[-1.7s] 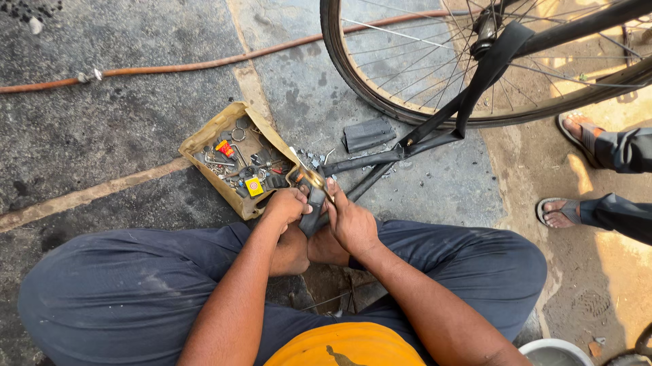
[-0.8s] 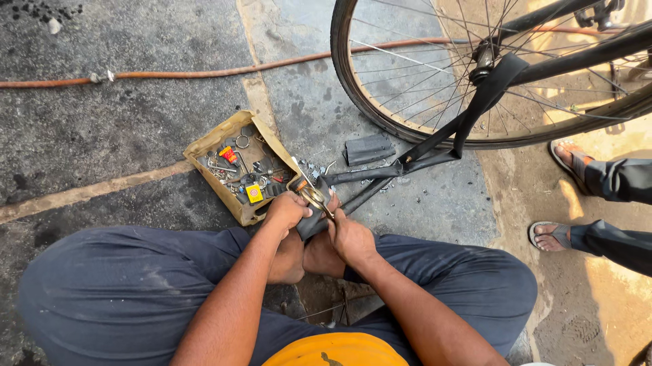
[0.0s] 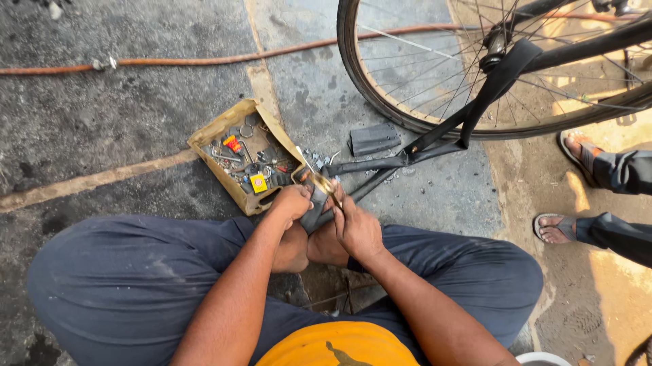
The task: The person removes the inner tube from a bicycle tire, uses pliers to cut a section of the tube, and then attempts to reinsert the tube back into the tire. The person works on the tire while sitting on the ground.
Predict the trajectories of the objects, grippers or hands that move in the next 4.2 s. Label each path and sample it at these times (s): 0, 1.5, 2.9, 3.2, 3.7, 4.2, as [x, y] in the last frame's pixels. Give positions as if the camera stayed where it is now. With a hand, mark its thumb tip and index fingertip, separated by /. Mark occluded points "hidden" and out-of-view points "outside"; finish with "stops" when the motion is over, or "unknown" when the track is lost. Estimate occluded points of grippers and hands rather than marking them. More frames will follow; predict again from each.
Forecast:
left hand: [312, 211]/[308, 208] [308, 215]/[310, 210] [311, 205]/[304, 197] [311, 205]/[303, 198] [307, 198]/[302, 206] [306, 193]/[306, 201]
right hand: [336, 211]/[344, 206] [334, 213]/[340, 184] [332, 212]/[341, 207] [333, 217]/[342, 211] [335, 208]/[342, 200] [335, 207]/[340, 193]

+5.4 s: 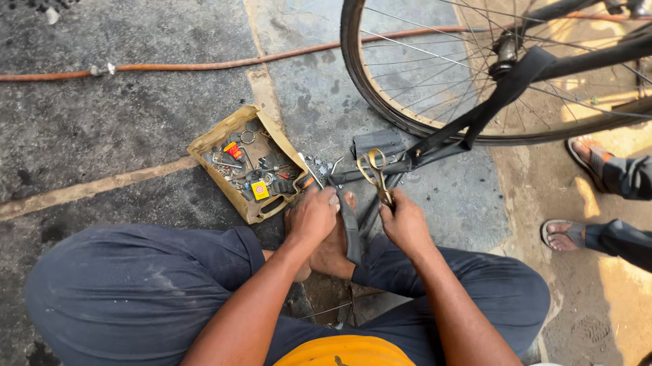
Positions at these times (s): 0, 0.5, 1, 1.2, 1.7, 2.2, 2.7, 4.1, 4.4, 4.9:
brass-handled scissors: [379, 178] [271, 137] [221, 144] [221, 144] [221, 144] [221, 144] hidden hidden hidden hidden
yellow plastic tool tray: [248, 164] [248, 164] [229, 150] [185, 165] [183, 147] stops
black rubber inner tube: [419, 157] [419, 157] [419, 157] [419, 157] [416, 156] [445, 186] [571, 64] stops
dark gray oblong block: hidden [259, 102] [250, 58] [250, 58] [250, 58] [250, 58] hidden hidden hidden hidden
left hand: [339, 203]/[336, 187] [261, 169]/[264, 157] [277, 195]/[259, 185] [223, 191]/[203, 187] [288, 166]/[279, 153] [367, 129]/[353, 110] outside outside/[408, 6] outside/[398, 16] outside/[407, 11]
right hand: [383, 203]/[390, 195] [279, 162]/[278, 152] [279, 163]/[285, 162] [232, 188]/[237, 184] [361, 229]/[368, 216] [557, 227]/[552, 226] [405, 129]/[409, 122] [375, 118]/[379, 109] [372, 105]/[387, 101] [369, 111]/[379, 108]

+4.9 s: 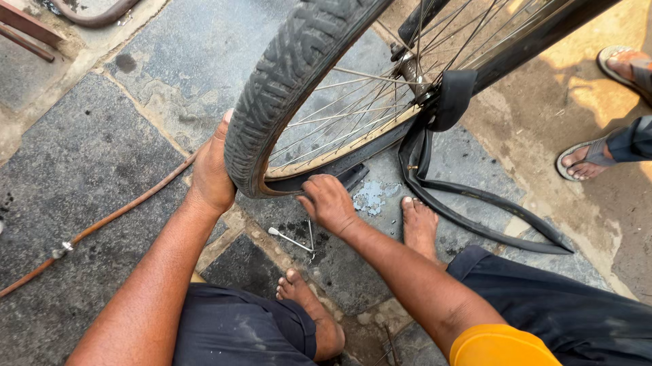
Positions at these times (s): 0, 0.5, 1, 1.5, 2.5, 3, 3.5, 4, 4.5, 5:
bicycle wheel with tire: [382, 81] [373, 77] [381, 75] [366, 76] [344, 89] [345, 92] [336, 95] [337, 85] [355, 84] [337, 84]
left hand: [221, 116]/[256, 123] [226, 121]/[253, 129] [212, 107]/[264, 131] [262, 150]/[259, 161] [229, 131]/[230, 156] [233, 140]/[231, 161] [229, 141]/[231, 161] [232, 105]/[231, 145] [251, 153]/[249, 167] [260, 168]/[251, 174]
right hand: [301, 200]/[308, 190] [310, 200]/[291, 180] [300, 188]/[310, 188] [256, 202]/[250, 185] [256, 213]/[257, 194] [264, 217]/[261, 200] [264, 214]/[248, 201] [295, 194]/[295, 189] [251, 199]/[251, 191] [313, 191]/[314, 177]

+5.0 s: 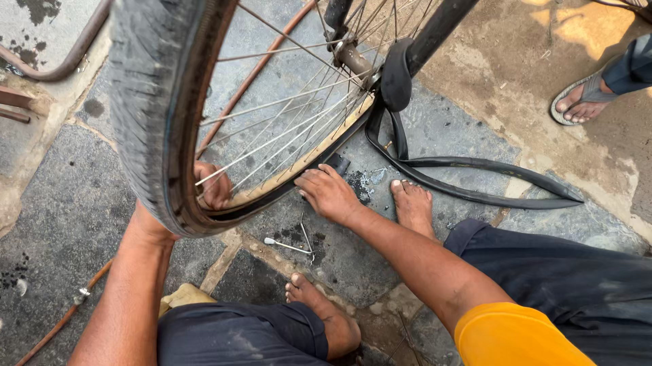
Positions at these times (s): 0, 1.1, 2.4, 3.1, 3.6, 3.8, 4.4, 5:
bicycle wheel with tire: [290, 86] [268, 96] [259, 105] [264, 93] [311, 98] [294, 94] [281, 77] [285, 89]
left hand: [209, 201]/[209, 206] [179, 170]/[193, 197] [259, 212]/[238, 208] [233, 197]/[215, 206] [250, 198]/[166, 181] [218, 195]/[154, 194] [204, 187]/[119, 191] [223, 209]/[162, 214]
right hand: [300, 197]/[298, 183] [278, 210]/[281, 196] [296, 215]/[289, 201] [273, 227]/[254, 211] [248, 242]/[249, 233] [281, 226]/[276, 213] [275, 218]/[259, 200] [246, 236]/[238, 219]

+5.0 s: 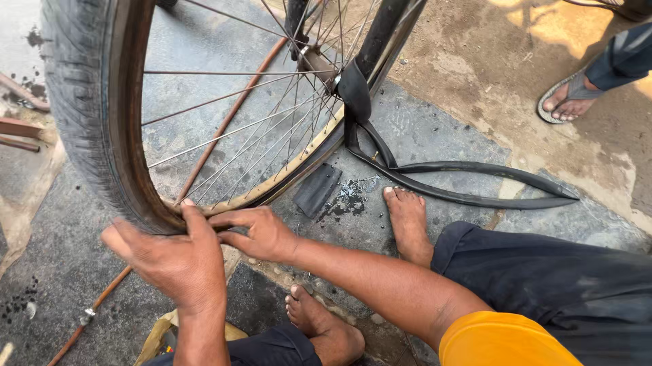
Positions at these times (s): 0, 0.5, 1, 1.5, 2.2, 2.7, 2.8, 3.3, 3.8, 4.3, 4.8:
bicycle wheel with tire: [250, 91] [235, 90] [229, 89] [232, 90] [233, 96] [231, 100] [229, 101] [238, 107] [254, 101] [256, 92] [253, 90]
left hand: [190, 213]/[130, 220] [171, 201]/[106, 213] [172, 210]/[74, 215] [162, 211]/[92, 220] [165, 195]/[88, 208] [170, 203]/[107, 189] [192, 214]/[173, 181] [99, 152]/[146, 198] [69, 180]/[132, 168] [86, 190]/[142, 185] [117, 194]/[145, 199]
right hand: [221, 239]/[213, 223] [225, 241]/[213, 220] [239, 222]/[250, 218] [300, 204]/[283, 189] [278, 220]/[265, 207] [324, 193]/[309, 169] [321, 197]/[304, 177] [309, 207]/[300, 195] [307, 181]/[308, 206] [304, 187]/[306, 206] [308, 183]/[303, 181]

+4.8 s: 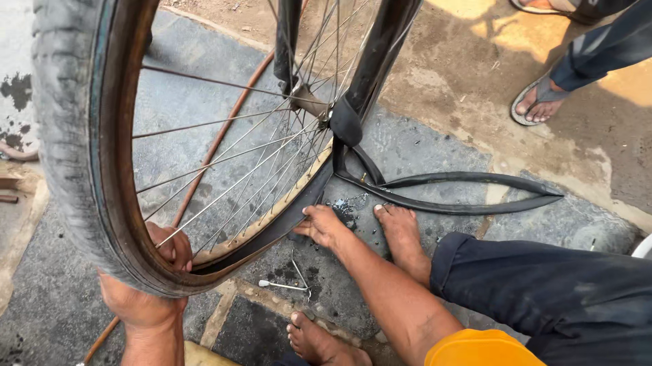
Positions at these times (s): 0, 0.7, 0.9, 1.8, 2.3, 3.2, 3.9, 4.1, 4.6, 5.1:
bicycle wheel with tire: [244, 122] [239, 135] [232, 137] [230, 143] [235, 143] [254, 132] [217, 139] [222, 139] [228, 143] [229, 134]
left hand: [118, 243]/[146, 243] [122, 241]/[161, 252] [125, 240]/[163, 253] [117, 238]/[163, 254] [119, 232]/[156, 246] [170, 241]/[189, 264] [105, 224]/[164, 259] [115, 224]/[170, 259] [114, 220]/[170, 259] [115, 216]/[173, 258]
right hand: [304, 205]/[298, 203] [296, 215]/[288, 206] [298, 219]/[290, 207] [281, 228]/[267, 221] [291, 218]/[292, 217] [198, 299]/[200, 282] [281, 248]/[275, 230] [215, 292]/[207, 269] [294, 227]/[282, 222] [291, 230]/[284, 223]

